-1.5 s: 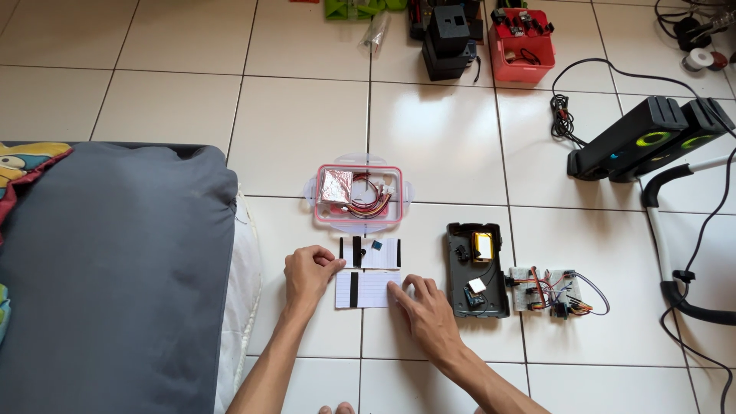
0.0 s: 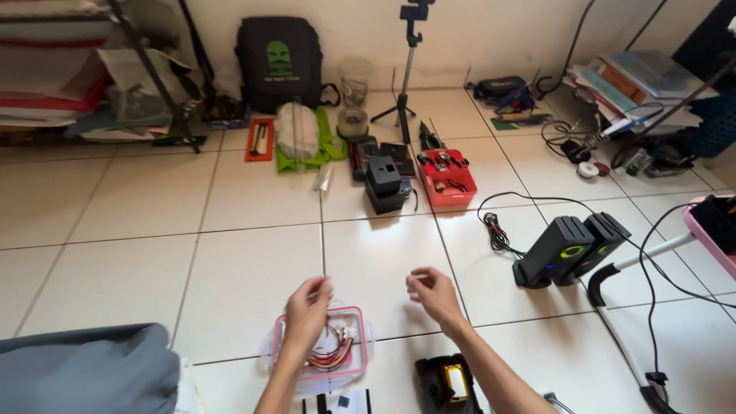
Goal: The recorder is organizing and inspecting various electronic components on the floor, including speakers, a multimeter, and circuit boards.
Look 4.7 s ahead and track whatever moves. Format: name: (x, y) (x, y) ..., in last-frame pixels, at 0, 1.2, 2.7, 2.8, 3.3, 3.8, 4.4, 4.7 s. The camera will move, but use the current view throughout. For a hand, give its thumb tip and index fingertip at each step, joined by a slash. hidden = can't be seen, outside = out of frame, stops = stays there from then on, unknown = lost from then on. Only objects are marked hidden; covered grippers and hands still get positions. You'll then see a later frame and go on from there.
stack of black plastic enclosures: (385, 183) (357, 201) (286, 267) (287, 269) (309, 259) stops
dark gray multimeter: (362, 154) (362, 154) (362, 154) (362, 154) (362, 154) (362, 154) (375, 168) (369, 187)
left hand: (328, 284)/(329, 280) (313, 240)/(302, 230) (287, 290)/(269, 248) (288, 292)/(270, 248) (377, 239)/(367, 216) (396, 188)/(354, 171) (398, 186)/(360, 174) (398, 209)/(352, 198)
right hand: (409, 280)/(410, 277) (362, 232)/(378, 203) (308, 299)/(298, 244) (309, 301)/(300, 244) (391, 243)/(391, 237) (404, 221)/(405, 217) (410, 208)/(411, 197) (406, 207)/(402, 203)

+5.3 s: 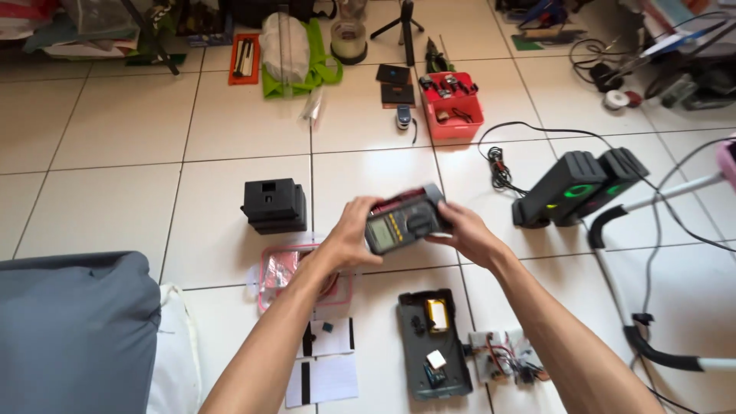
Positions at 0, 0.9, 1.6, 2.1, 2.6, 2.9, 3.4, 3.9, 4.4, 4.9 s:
dark gray multimeter: (405, 221) (406, 268) (403, 255) stops
blue pulse oximeter with strap: (404, 116) (404, 116) (404, 116) (404, 116) (413, 128) (433, 186) (418, 346) (392, 328) (409, 337) (428, 320)
black tray with yellow battery: (434, 343) (434, 343) (434, 343) (434, 343) (434, 343) (434, 343) (434, 343) (434, 343) (412, 325) (395, 339)
left hand: (381, 257)/(378, 197) (366, 300)/(384, 240) (375, 179)/(373, 160) (380, 192)/(374, 155) (383, 193)/(373, 156) (403, 172)/(399, 154) (418, 347)/(420, 325) (390, 324)/(393, 307) (405, 332)/(407, 317) (427, 318)/(425, 303)
right hand: (449, 199)/(430, 204) (438, 263)/(448, 261) (428, 166)/(428, 163) (387, 123)/(415, 112) (404, 140)/(416, 141) (423, 201)/(434, 195) (410, 366)/(420, 358) (461, 382)/(473, 367) (438, 372)/(441, 357) (442, 369)/(453, 355)

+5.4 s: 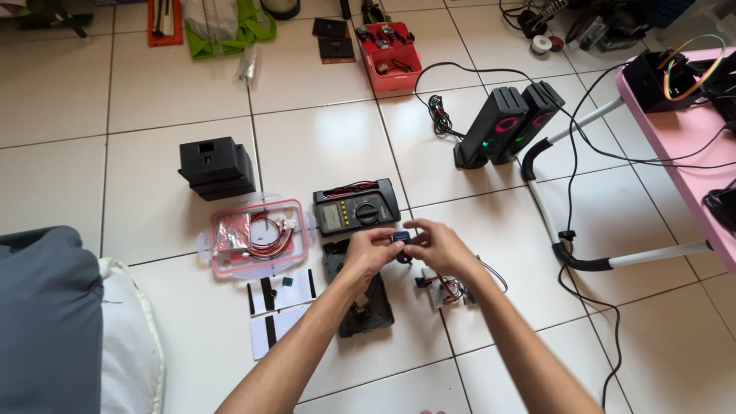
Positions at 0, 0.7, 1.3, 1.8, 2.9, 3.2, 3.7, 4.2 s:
copper board with black cover plates: (333, 40) (333, 40) (333, 40) (333, 40) (333, 40) (333, 40) (333, 40) (326, 57)
left hand: (401, 243)/(398, 234) (377, 242)/(378, 235) (380, 243)/(382, 236) (382, 241)/(383, 235) (323, 133)/(321, 125) (318, 119)/(313, 96) (311, 115)/(305, 90) (310, 116)/(298, 88)
right hand: (406, 246)/(406, 224) (401, 246)/(400, 233) (401, 245)/(405, 237) (395, 247)/(413, 242) (375, 127)/(365, 126) (338, 115)/(342, 100) (313, 79)/(361, 54) (320, 78)/(359, 53)

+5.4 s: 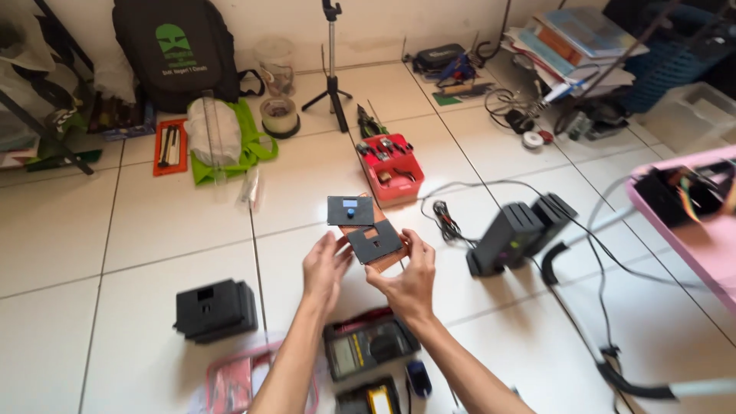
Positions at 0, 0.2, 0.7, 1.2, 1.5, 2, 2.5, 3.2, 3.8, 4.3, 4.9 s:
copper board with black cover plates: (366, 232) (396, 272) (456, 354) (454, 348) (479, 324) (484, 322) (484, 328) (475, 333) (476, 329) (477, 327) (472, 324)
left hand: (329, 237)/(340, 234) (371, 265)/(382, 259) (428, 342)/(437, 338) (426, 335)/(435, 333) (456, 315)/(464, 312) (461, 291)/(452, 259) (459, 320)/(464, 289) (461, 321)/(458, 294) (466, 317)/(461, 288) (466, 319)/(462, 282) (459, 312)/(457, 284)
right hand: (370, 270)/(405, 230) (400, 313)/(438, 271) (481, 412)/(520, 360) (570, 364)/(558, 351) (506, 324)/(491, 313) (500, 326)/(492, 312) (491, 330)/(489, 314) (484, 347)/(484, 315) (496, 356)/(483, 319) (501, 353)/(481, 314) (489, 353)/(474, 308)

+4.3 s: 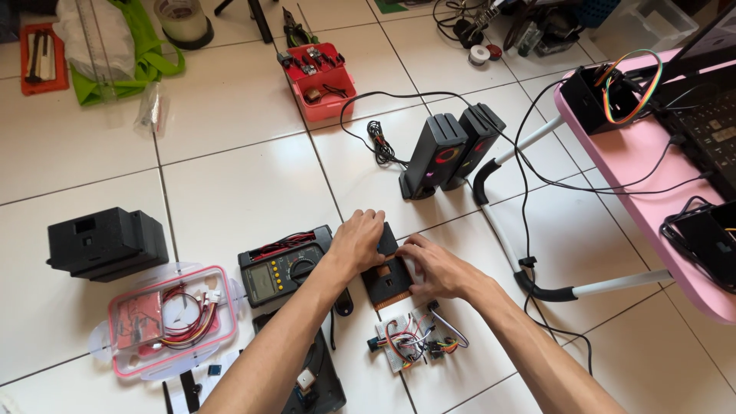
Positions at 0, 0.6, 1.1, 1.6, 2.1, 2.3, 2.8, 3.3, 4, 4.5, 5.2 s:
copper board with black cover plates: (385, 269) (383, 266) (385, 263) (386, 262) (386, 263) (387, 264) (368, 262) stops
left hand: (382, 261)/(377, 223) (378, 254)/(375, 227) (378, 253)/(381, 217) (378, 254)/(379, 220) (378, 252)/(379, 219) (380, 252)/(382, 210) (539, 169)/(544, 163) (735, 132)/outside (717, 130)/(733, 125) (717, 122)/(724, 121) (710, 122)/(713, 122)
right hand: (413, 292)/(395, 255) (403, 293)/(389, 249) (404, 293)/(388, 253) (407, 290)/(394, 249) (408, 290)/(395, 250) (406, 296)/(397, 251) (636, 217)/(604, 205) outside outside outside outside

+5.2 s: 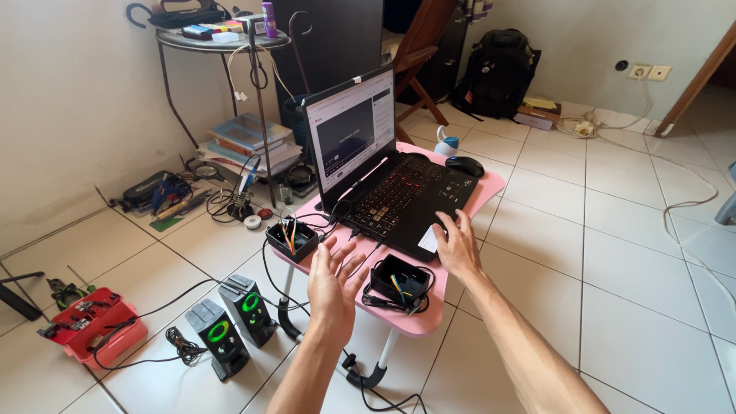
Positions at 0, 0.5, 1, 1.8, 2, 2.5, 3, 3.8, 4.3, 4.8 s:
red box of circuit boards: (97, 328) (97, 328) (97, 328) (97, 328) (97, 328) (97, 328) (110, 335) (81, 402) outside outside
left hand: (320, 246)/(337, 237) (317, 247)/(335, 238) (311, 253)/(329, 243) outside outside outside outside outside outside outside
right hand: (434, 224)/(438, 214) (433, 225)/(438, 213) (435, 226)/(440, 214) (107, 406)/(114, 409) outside outside/(122, 349) (116, 367)/(146, 298) outside/(123, 347) outside/(123, 374) outside/(133, 376)

